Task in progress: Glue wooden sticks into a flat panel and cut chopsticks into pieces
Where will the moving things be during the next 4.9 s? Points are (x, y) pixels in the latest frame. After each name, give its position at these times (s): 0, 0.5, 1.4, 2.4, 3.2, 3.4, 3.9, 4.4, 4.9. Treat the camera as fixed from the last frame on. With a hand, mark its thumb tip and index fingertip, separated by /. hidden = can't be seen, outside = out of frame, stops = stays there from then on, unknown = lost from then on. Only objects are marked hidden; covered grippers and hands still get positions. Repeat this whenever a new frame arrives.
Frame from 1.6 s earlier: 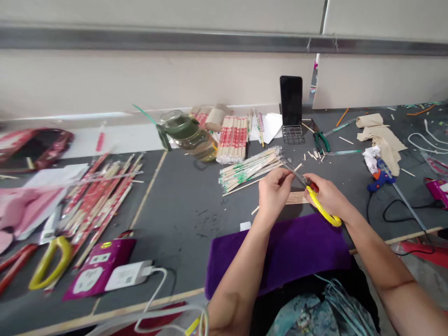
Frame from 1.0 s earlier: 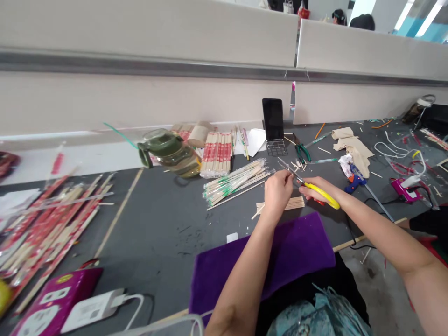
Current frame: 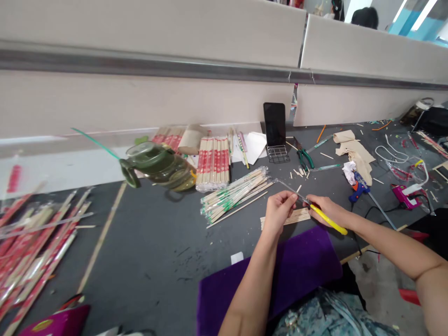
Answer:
scissors with yellow and red handles: (315, 208) (315, 198) stops
bare wooden chopstick: (295, 193) (289, 183) (300, 182) (302, 183) (284, 198) stops
left hand: (300, 195)/(297, 201) (297, 185)/(297, 191) (298, 184)/(300, 190) (301, 186)/(300, 192) stops
right hand: (310, 211)/(307, 210) (308, 203)/(303, 199) (308, 200)/(306, 199) stops

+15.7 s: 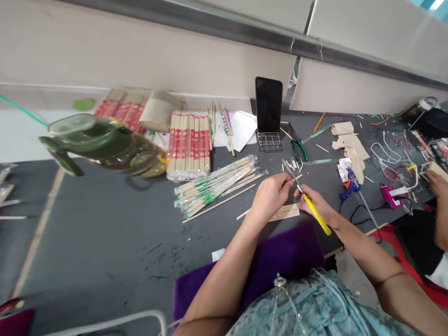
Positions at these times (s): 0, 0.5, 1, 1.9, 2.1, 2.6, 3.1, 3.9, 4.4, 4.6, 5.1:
scissors with yellow and red handles: (305, 197) (308, 198) (306, 196) (315, 190) (317, 189) (313, 191) stops
bare wooden chopstick: (270, 197) (270, 197) (270, 197) (267, 190) (269, 181) (257, 176) (223, 169) (260, 208) (274, 203) stops
left hand: (291, 183)/(290, 191) (293, 184)/(291, 195) (291, 183)/(291, 190) (293, 179)/(291, 183) (291, 176)/(290, 176) (272, 166)/(273, 172) (232, 155)/(235, 162) (282, 197)/(286, 184) (247, 208)/(248, 208) stops

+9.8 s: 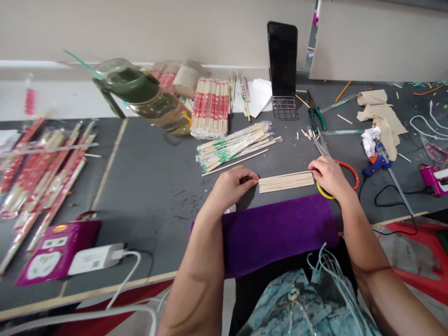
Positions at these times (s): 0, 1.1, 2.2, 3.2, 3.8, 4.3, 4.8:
scissors with yellow and red handles: (329, 162) (329, 162) (329, 162) (333, 164) (306, 170) (292, 167) (296, 169)
bare wooden chopstick: (286, 175) (283, 171) (262, 171) (248, 169) (247, 161) (247, 164) (254, 164)
left hand: (256, 180)/(258, 182) (253, 166)/(257, 165) (290, 165)/(292, 168) (271, 154)/(271, 155) (266, 152)/(268, 157) (263, 157)/(268, 158) (269, 159)/(273, 159)
right hand: (315, 170)/(309, 173) (313, 166)/(311, 172) (310, 161)/(306, 161) (333, 172)/(340, 158) (312, 181)/(301, 150) (302, 182)/(294, 157) (301, 179)/(298, 160)

